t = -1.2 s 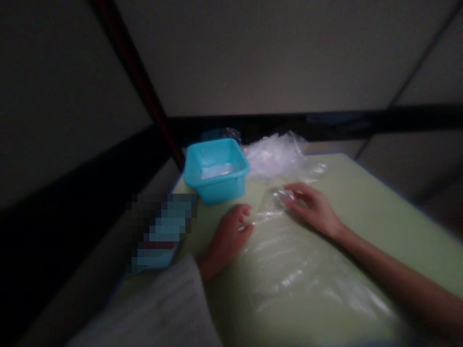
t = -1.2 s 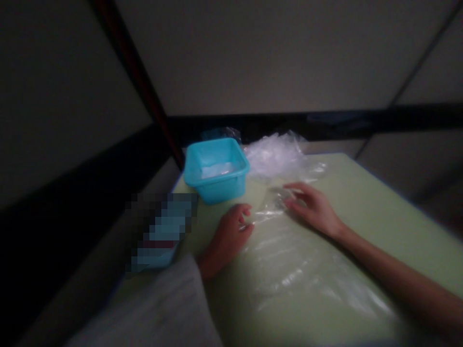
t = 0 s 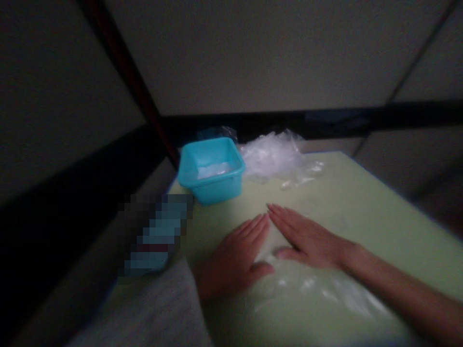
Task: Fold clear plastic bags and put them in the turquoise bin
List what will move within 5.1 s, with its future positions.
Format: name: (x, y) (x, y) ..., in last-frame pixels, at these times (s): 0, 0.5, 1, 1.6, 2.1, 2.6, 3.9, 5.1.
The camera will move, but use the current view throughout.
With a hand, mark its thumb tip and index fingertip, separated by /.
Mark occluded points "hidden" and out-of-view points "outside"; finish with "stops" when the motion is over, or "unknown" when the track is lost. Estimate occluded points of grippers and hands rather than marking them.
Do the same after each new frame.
clear plastic bag: (302, 272) (303, 269) (304, 267) (298, 258) (299, 255) (295, 251) (290, 253) (306, 290)
right hand: (278, 259)/(268, 215) (287, 252)/(275, 211) (305, 220)/(298, 192) (326, 267)/(312, 263) (338, 252)/(350, 258) (333, 296)/(311, 298) (302, 227)/(297, 228) (296, 233)/(277, 225)

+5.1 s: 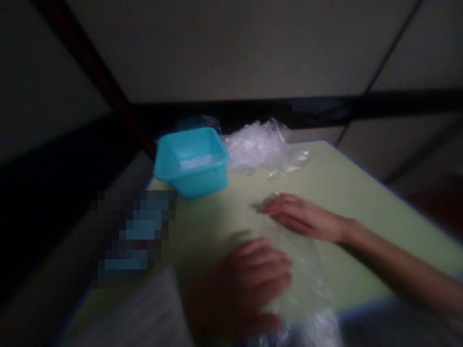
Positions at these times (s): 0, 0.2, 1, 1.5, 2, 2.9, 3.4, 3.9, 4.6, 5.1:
clear plastic bag: (291, 275) (288, 275) (288, 274) (275, 262) (278, 260) (279, 257) (276, 261) (276, 264) (274, 258) (276, 254)
left hand: (288, 327)/(293, 286) (264, 262)/(275, 247) (262, 250)/(269, 227) (236, 219)/(239, 208) (283, 313)/(295, 273) (284, 321)/(297, 281) (242, 224)/(246, 196) (234, 216)/(260, 217) (242, 217)/(270, 232) (242, 214)/(264, 228)
right hand: (282, 222)/(263, 216) (286, 217)/(272, 218) (284, 218)/(276, 214) (292, 194)/(287, 192) (284, 192)/(284, 187) (270, 208)/(259, 199) (271, 212)/(260, 192) (288, 200)/(264, 187) (311, 345)/(302, 304) (287, 339)/(280, 328)

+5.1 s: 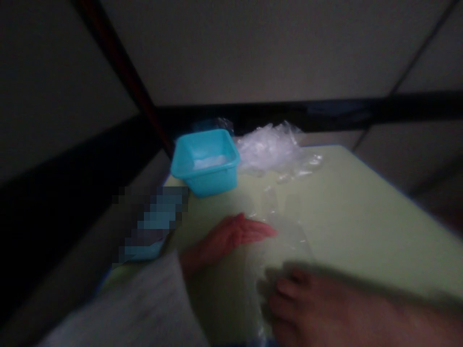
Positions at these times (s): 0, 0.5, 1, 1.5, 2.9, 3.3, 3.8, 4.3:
clear plastic bag: (281, 258) (275, 254) (279, 223) (274, 216) (272, 217) (271, 220) stops
left hand: (249, 214)/(270, 230) (252, 219)/(274, 239) (265, 238)/(277, 237) (259, 217)/(271, 225) (250, 216)/(235, 191) (252, 235)/(237, 195) (248, 247)/(246, 201) (267, 249)/(269, 217)
right hand: (286, 346)/(280, 333) (321, 329)/(315, 341) (295, 208)/(296, 211) (304, 225)/(304, 225) (296, 216)/(293, 196) (295, 214)/(294, 196) (294, 214)/(292, 201) (279, 248)/(270, 207)

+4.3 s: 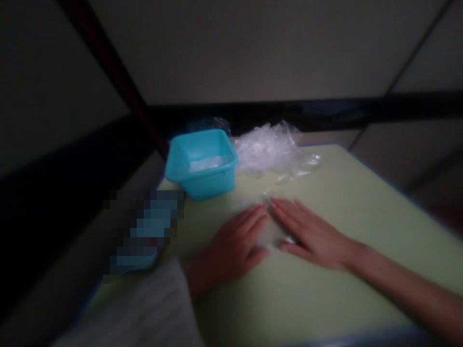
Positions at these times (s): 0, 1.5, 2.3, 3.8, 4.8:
clear plastic bag: (271, 225) (267, 221) (269, 221) (271, 219) (275, 247)
left hand: (269, 252)/(270, 219) (259, 236)/(259, 207) (266, 245)/(262, 212) (258, 250)/(264, 235) (246, 218)/(239, 225)
right hand: (281, 251)/(271, 208) (280, 232)/(271, 203) (277, 239)/(271, 202) (307, 232)/(304, 234) (297, 212)/(304, 220)

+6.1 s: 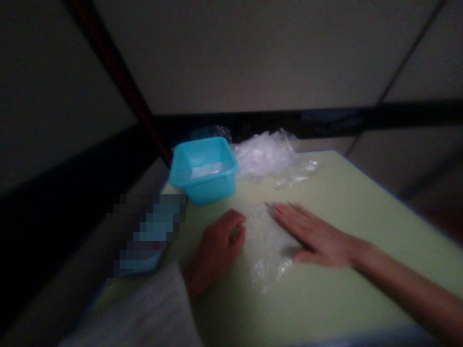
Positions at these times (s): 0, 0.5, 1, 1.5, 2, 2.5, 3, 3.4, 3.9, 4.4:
clear plastic bag: (270, 243) (268, 242) (265, 243) (266, 241) (262, 236) (265, 221) (262, 220) (261, 219) (264, 218) (270, 219)
left hand: (239, 229)/(246, 228) (240, 225)/(240, 228) (235, 225)/(237, 227) (236, 227)/(240, 231) (236, 227)/(240, 233) (235, 224)/(239, 222) (233, 220)/(235, 212) (236, 221)/(236, 213) (233, 216)/(234, 212) (285, 243)/(276, 207)
right hand: (292, 265)/(275, 215) (307, 267)/(310, 266) (306, 260)/(315, 267) (304, 254)/(311, 258) (302, 243)/(290, 241) (296, 220)/(302, 226) (287, 210)/(291, 210) (288, 209)/(290, 211) (292, 204)/(289, 203) (273, 228)/(265, 204)

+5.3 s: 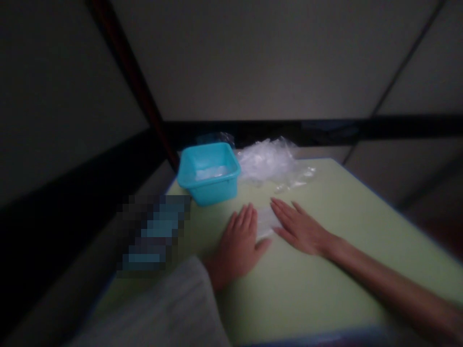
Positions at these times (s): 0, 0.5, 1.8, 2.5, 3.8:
left hand: (268, 241)/(259, 214) (250, 240)/(254, 212) (276, 277)/(284, 239) (264, 253)/(268, 238) (259, 243)/(264, 245)
right hand: (274, 230)/(270, 207) (285, 211)/(277, 203) (295, 231)/(285, 236) (286, 240)/(293, 247) (286, 249)/(273, 240)

